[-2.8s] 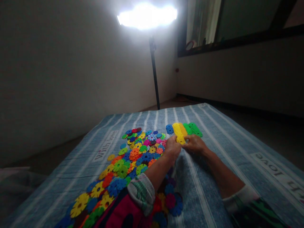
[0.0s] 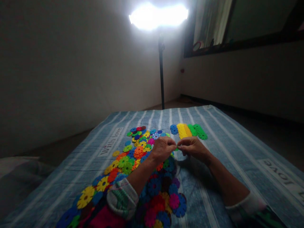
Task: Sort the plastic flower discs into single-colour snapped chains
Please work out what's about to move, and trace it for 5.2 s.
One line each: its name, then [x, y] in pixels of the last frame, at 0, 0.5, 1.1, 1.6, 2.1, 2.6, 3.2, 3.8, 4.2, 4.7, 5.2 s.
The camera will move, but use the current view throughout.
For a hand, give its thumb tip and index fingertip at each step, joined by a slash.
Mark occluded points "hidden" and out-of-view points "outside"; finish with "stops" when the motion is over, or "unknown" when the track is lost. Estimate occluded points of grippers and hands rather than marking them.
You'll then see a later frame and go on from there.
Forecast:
green flower disc: [177, 148] [197, 133] [198, 132] hidden hidden hidden hidden hidden hidden hidden hidden
green flower disc: hidden hidden hidden hidden hidden hidden hidden [164, 138] [174, 138] [198, 133] [199, 132]
left hand: [175, 146]/[178, 148] [166, 143]/[168, 147] [162, 142]/[164, 145] [141, 146]/[145, 145] unknown
right hand: [177, 148]/[176, 149] [199, 133]/[196, 135] [198, 133]/[195, 132] [196, 134]/[195, 132] [194, 135]/[193, 134] [192, 135]/[191, 134] [191, 135]/[190, 135] [187, 136]/[186, 136] [176, 141]/[174, 137] [197, 132]/[196, 134] [199, 133]/[198, 134]

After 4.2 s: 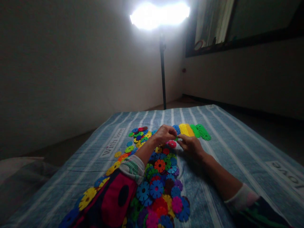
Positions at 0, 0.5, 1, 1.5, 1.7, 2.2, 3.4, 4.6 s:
green flower disc: [177, 138] [201, 133] [202, 133] hidden hidden hidden hidden hidden
green flower disc: hidden hidden hidden hidden hidden hidden [168, 143] [205, 137]
left hand: [175, 138]/[177, 138] [167, 136]/[172, 136] [162, 135]/[166, 134] [141, 143]/[141, 146] [138, 144]/[139, 146] [144, 145]/[144, 145] [166, 144]/[167, 143] [147, 150]/[149, 150]
right hand: [179, 141]/[176, 137] [200, 132]/[199, 135] [202, 133]/[201, 135] [191, 138]/[192, 141] [190, 139]/[191, 142] [189, 141]/[190, 144] [171, 144]/[169, 144] [203, 134]/[202, 136]

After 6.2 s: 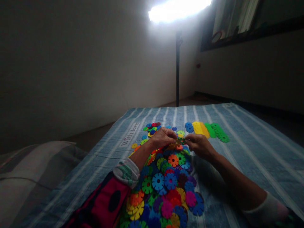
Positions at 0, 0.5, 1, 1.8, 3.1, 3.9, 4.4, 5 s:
green flower disc: [181, 139] [223, 136] [225, 140] [225, 140] hidden hidden hidden hidden
green flower disc: hidden hidden hidden [178, 154] [228, 140] stops
left hand: [176, 143]/[177, 141] [162, 137]/[165, 139] [159, 137]/[163, 137] [177, 159]/[175, 156] [168, 154]/[168, 154] [162, 167]/[163, 164] [164, 173]/[167, 169] [165, 171]/[165, 174]
right hand: [185, 141]/[184, 146] [229, 135]/[228, 140] [225, 135]/[223, 137] [182, 161]/[181, 155] [228, 138]/[228, 139] [200, 141]/[200, 142] [179, 170]/[180, 170] [174, 177]/[177, 172]

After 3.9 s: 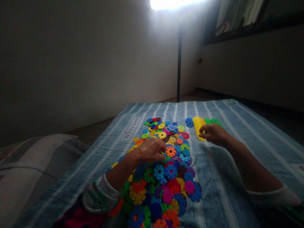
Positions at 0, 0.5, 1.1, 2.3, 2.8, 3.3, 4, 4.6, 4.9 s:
green flower disc: hidden [167, 158] [171, 159] [187, 138] [228, 135] [227, 139] stops
left hand: [163, 159]/[164, 156] [164, 164]/[167, 161] [165, 163]/[166, 165] [170, 147]/[171, 149] [169, 147]/[170, 150] [163, 141]/[165, 143] [163, 143]/[165, 142] [164, 133]/[165, 131] [168, 136]/[167, 134]
right hand: [200, 136]/[199, 136] [178, 162]/[179, 161] [174, 168]/[177, 164] [188, 137]/[188, 140] [227, 133]/[229, 136] unknown

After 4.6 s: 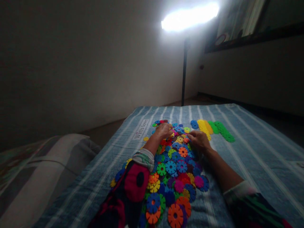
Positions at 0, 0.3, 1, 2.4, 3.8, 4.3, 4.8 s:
green flower disc: hidden hidden [168, 134] [230, 135] [233, 140] stops
left hand: [172, 133]/[172, 131] [175, 135]/[174, 134] [172, 133]/[172, 130] [175, 131]/[174, 134] [168, 140]/[169, 143] [161, 138]/[163, 138] [158, 142]/[160, 142]
right hand: [188, 135]/[187, 137] [189, 135]/[188, 136] [188, 135]/[187, 136] [234, 134]/[232, 139] [188, 139]/[188, 142] stops

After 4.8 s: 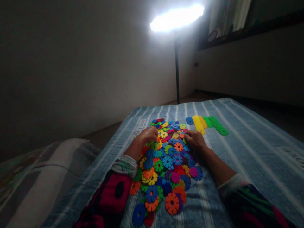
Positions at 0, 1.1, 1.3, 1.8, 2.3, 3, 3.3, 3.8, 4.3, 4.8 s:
green flower disc: hidden hidden hidden hidden [162, 136] [182, 132] [202, 122] [212, 123] [218, 127] [225, 132]
left hand: [155, 140]/[157, 140] [158, 147]/[157, 145] [157, 148]/[156, 147] [158, 150]/[160, 146] [159, 136]/[166, 135] [178, 131]/[181, 127] [167, 129]/[168, 128] [163, 131]/[164, 130] stops
right hand: [184, 135]/[183, 136] [185, 136]/[183, 137] [185, 136]/[184, 137] [186, 136]/[184, 137] [183, 135]/[182, 136] [184, 132]/[183, 134] [205, 124]/[203, 126] [216, 123]/[215, 125] unknown

